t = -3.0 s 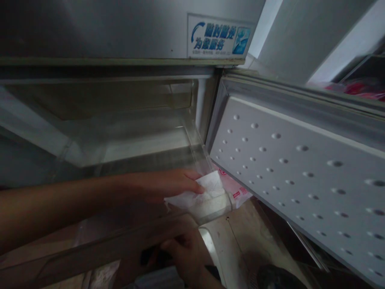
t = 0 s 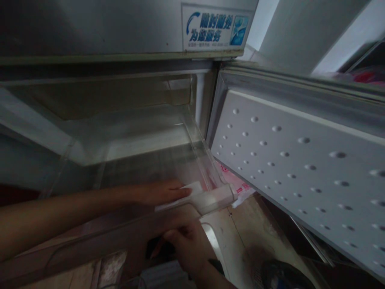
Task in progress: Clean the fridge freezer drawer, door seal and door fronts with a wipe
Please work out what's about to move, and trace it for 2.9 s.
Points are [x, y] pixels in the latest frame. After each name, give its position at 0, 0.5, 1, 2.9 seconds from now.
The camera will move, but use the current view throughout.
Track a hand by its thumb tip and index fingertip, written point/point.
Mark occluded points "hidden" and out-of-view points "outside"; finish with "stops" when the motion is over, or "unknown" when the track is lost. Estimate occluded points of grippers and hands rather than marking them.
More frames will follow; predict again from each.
white wipe: [185, 195] [192, 194] [186, 194] [165, 201]
clear plastic freezer drawer: [129, 181] [130, 181] [133, 179] [138, 184]
left hand: [193, 191]/[180, 207] [199, 195]/[189, 208] [186, 195]/[185, 217] [160, 211]/[170, 218]
right hand: [158, 230]/[153, 250] [159, 229]/[152, 249] [159, 231]/[155, 241] [164, 234]/[160, 240]

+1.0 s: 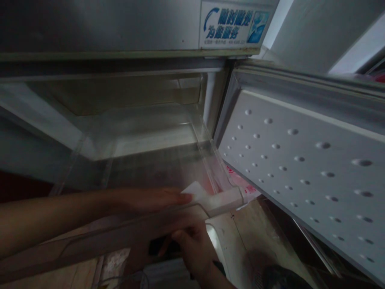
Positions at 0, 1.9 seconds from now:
white wipe: [194, 194] [172, 200]
left hand: [194, 196]/[192, 217] [167, 209]/[176, 217]

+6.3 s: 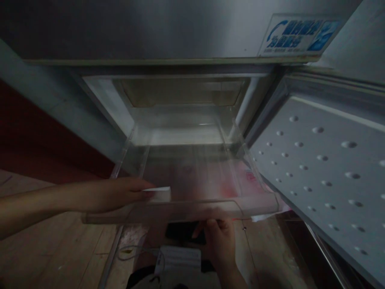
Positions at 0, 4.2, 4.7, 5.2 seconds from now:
white wipe: [156, 195] hidden [139, 187] [143, 198]
clear plastic freezer drawer: [185, 170] [194, 175] [192, 175] [191, 175]
right hand: [201, 218]/[200, 220] [199, 216]/[198, 235] [200, 214]/[199, 234] [200, 216]/[198, 227]

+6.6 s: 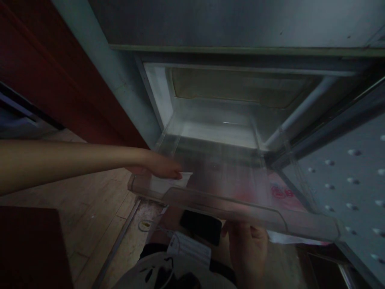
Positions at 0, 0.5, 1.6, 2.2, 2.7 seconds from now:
white wipe: [169, 182] [165, 175] [166, 174] [175, 158] [168, 188]
left hand: [182, 180]/[173, 186] [179, 177]/[176, 185] [180, 167]/[181, 174] [183, 145]/[186, 154] [176, 187]/[169, 195]

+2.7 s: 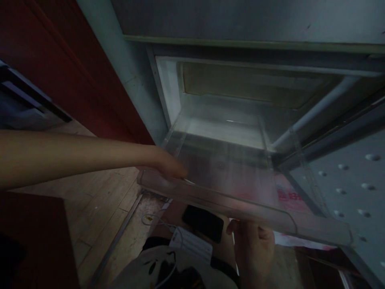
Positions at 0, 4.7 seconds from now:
white wipe: [174, 184] [163, 175]
clear plastic freezer drawer: [229, 170] [233, 202]
left hand: [182, 183]/[175, 190] [186, 168]/[192, 167]
right hand: [239, 214]/[233, 227] [252, 229]/[242, 215]

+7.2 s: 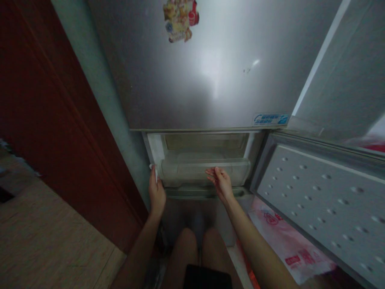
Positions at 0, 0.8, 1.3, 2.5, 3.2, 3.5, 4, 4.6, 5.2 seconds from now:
white wipe: [154, 171] [165, 165] [194, 165] [177, 164] [171, 161] [193, 161] [240, 162] [185, 163] [201, 162]
left hand: [159, 177]/[155, 165] [176, 173]/[172, 160] [199, 174]/[201, 158] [176, 176]/[186, 162] [174, 171]/[182, 158] [195, 171]/[205, 158] [246, 170]/[252, 161] [178, 173]/[192, 162] [204, 173]/[212, 160]
right hand: [215, 167]/[212, 170] [249, 190]/[244, 189] [242, 187]/[248, 178] [245, 189]/[247, 181] stops

